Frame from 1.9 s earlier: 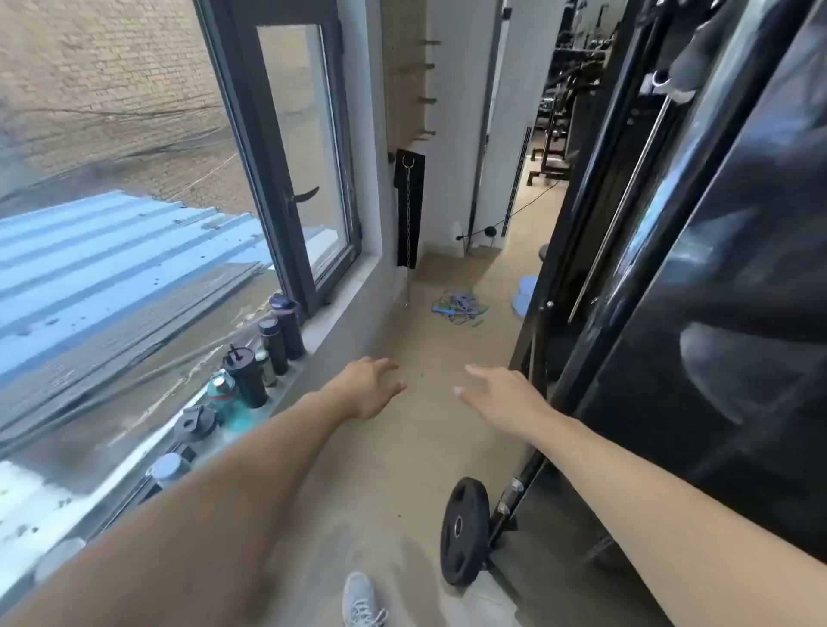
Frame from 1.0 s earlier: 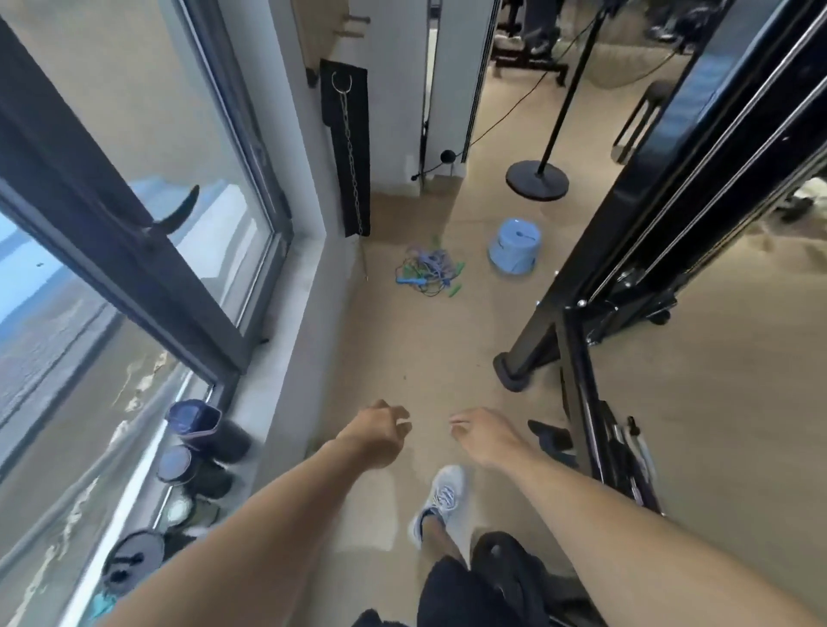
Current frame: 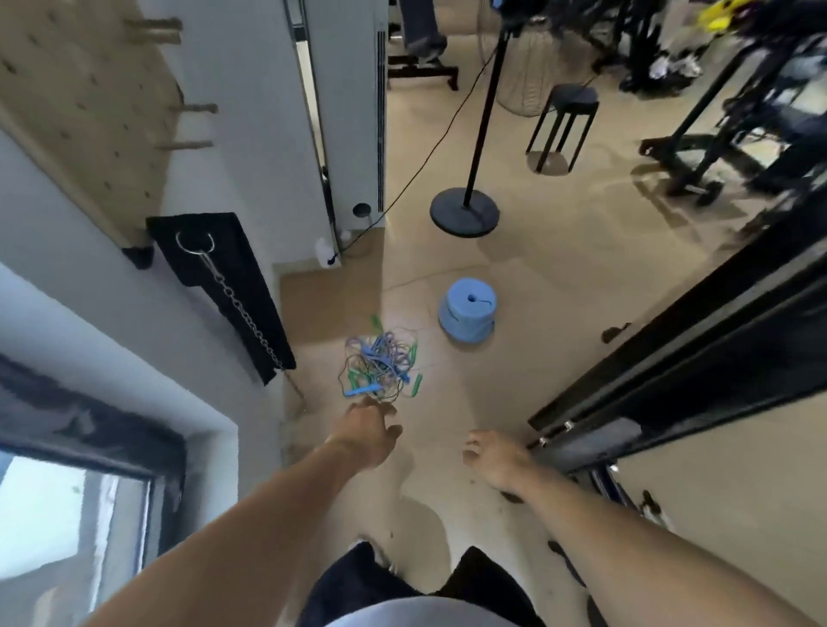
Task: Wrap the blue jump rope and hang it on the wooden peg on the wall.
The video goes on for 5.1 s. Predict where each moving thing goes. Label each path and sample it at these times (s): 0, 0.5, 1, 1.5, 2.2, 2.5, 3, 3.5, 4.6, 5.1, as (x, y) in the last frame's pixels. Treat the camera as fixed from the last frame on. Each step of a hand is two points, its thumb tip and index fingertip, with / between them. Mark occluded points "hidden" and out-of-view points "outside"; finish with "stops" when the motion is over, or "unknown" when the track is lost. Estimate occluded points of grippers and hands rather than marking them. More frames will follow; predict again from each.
left hand: (399, 422)/(394, 408) (412, 336)/(408, 329) (445, 265)/(440, 258) (449, 236)/(446, 231) (477, 205)/(469, 208) (459, 205)/(447, 210) (422, 239)/(412, 248) (425, 234)/(422, 250) (396, 360)/(384, 371) (401, 340)/(387, 352)
right hand: (463, 453)/(465, 444) (461, 373)/(463, 366) (490, 302)/(491, 297) (490, 252)/(492, 250) (525, 205)/(527, 216) (484, 191)/(477, 198) (427, 210)/(418, 219) (408, 221)/(404, 237) (401, 372)/(395, 380) (386, 363)/(381, 365)

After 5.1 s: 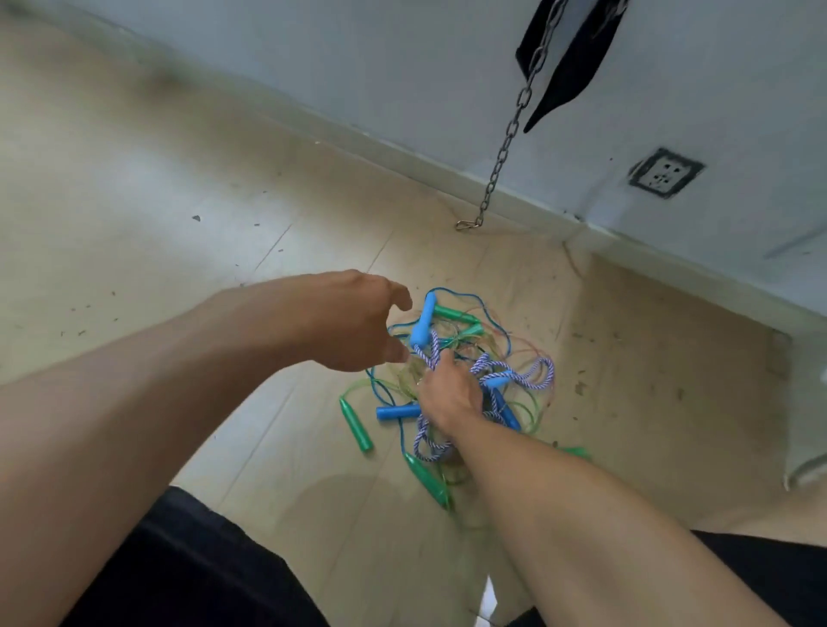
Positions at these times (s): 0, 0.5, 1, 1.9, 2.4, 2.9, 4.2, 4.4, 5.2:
blue-handled jump rope with striped cord: (465, 367) (553, 336) (450, 255) (422, 300) (441, 289) (488, 291) (484, 292) (482, 291) (432, 301)
left hand: (415, 350)/(415, 298) (521, 327)/(496, 174) (381, 78)/(481, 51) (450, 238)/(415, 274) (454, 204)/(461, 196) (471, 141)/(459, 149) (449, 125)/(431, 170) (468, 177)/(447, 163) (501, 211)/(501, 234)
right hand: (434, 371)/(441, 364) (563, 171)/(574, 194) (608, 88)/(607, 131) outside (538, 275)/(534, 228) (483, 240)/(478, 252) (619, 52)/(583, 110) (589, 78)/(548, 123) (490, 264)/(466, 242)

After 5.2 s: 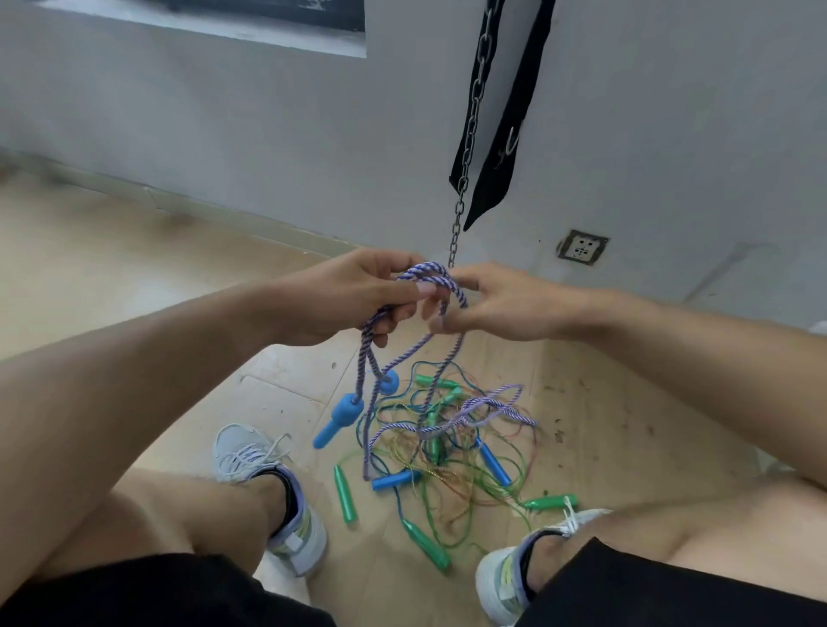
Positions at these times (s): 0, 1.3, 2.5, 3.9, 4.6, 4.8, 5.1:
blue-handled jump rope with striped cord: (394, 356) (408, 328) (441, 330) (435, 242) (430, 330) (449, 348) (448, 283)
left hand: (430, 288)/(431, 303) (411, 335)/(411, 320) (394, 366)/(395, 321) (397, 293)/(365, 291) (371, 325)/(372, 315) (387, 336)/(391, 322) (390, 294)/(384, 294)
right hand: (433, 325)/(415, 312) (442, 267)/(472, 292) (424, 367)/(418, 296) (505, 244)/(485, 239) (409, 338)/(444, 338) (438, 320)/(440, 306) (457, 300)/(448, 311)

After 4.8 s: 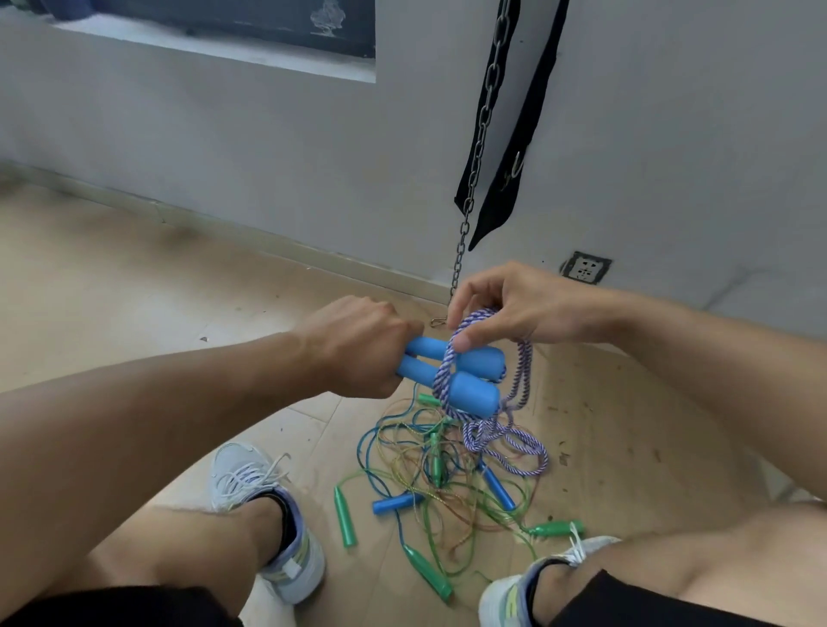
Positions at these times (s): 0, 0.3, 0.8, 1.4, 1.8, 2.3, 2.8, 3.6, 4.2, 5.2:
blue-handled jump rope with striped cord: (459, 371) (457, 305) (432, 351) (429, 272) (421, 331) (464, 364) (400, 293) (457, 348) (412, 313) (448, 268)
left hand: (395, 357)/(400, 343) (398, 315)/(393, 315) (376, 345)/(379, 334) (376, 288)/(370, 288) (369, 334)/(371, 328) (410, 354)/(415, 340) (358, 307)/(352, 307) (408, 342)/(416, 324) (374, 311)/(374, 309) (402, 297)/(410, 289)
right hand: (449, 343)/(450, 328) (465, 321)/(457, 332) (421, 303)/(460, 313) (425, 314)/(407, 327) (415, 307)/(445, 326) (445, 304)/(461, 332) (410, 360)/(412, 377) (452, 298)/(454, 331) (378, 372)/(399, 395) (473, 305)/(475, 320)

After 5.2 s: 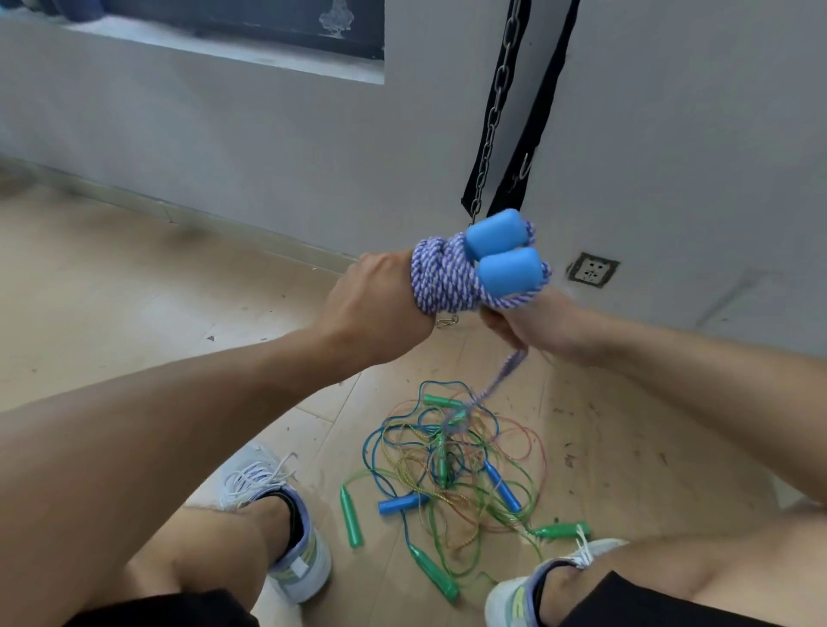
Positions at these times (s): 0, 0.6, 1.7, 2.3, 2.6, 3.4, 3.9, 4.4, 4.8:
blue-handled jump rope with striped cord: (459, 269) (431, 341) (420, 313) (431, 313) (428, 326) (436, 319) (432, 316) (415, 281) (415, 285)
left hand: (413, 298)/(421, 290) (386, 336)/(392, 323) (428, 357)/(395, 300) (443, 347)/(385, 320) (437, 361)/(378, 326) (463, 356)/(403, 330) (458, 347)/(397, 338) (421, 253)/(393, 325) (418, 258)/(391, 328)
right hand: (483, 306)/(485, 321) (427, 291)/(453, 304) (433, 308)/(440, 309) (481, 303)/(480, 298) (479, 326)/(471, 316) (468, 309)/(451, 305) (457, 306)/(433, 298) (457, 288)/(450, 279) (444, 277)/(435, 286)

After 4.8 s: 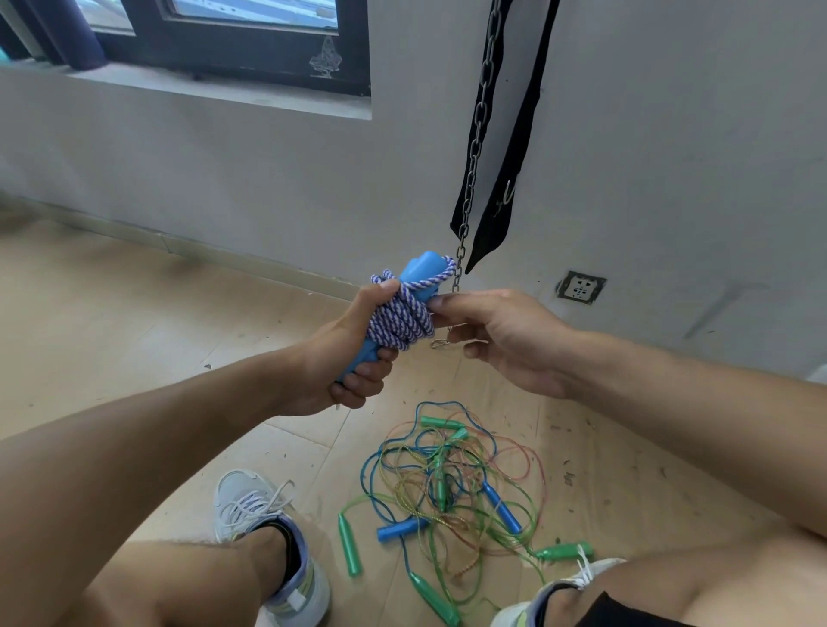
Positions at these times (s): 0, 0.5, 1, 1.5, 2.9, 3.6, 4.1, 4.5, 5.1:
blue-handled jump rope with striped cord: (401, 313) (409, 310) (417, 325) (423, 329) (409, 349) (424, 374) (438, 360) (437, 361) (424, 352)
left hand: (401, 288)/(379, 355) (419, 302)/(384, 359) (440, 360)/(383, 334) (447, 367)/(396, 321) (392, 294)/(380, 339) (399, 303)/(402, 330) (431, 288)/(421, 309) (410, 292)/(413, 300) (382, 290)/(392, 287)
right hand: (428, 304)/(421, 313) (439, 329)/(427, 305) (428, 341)/(436, 302) (432, 341)/(445, 308) (429, 304)/(433, 313) (430, 352)/(428, 335) (437, 330)/(457, 326) (448, 354)/(451, 354) (466, 319)/(469, 319)

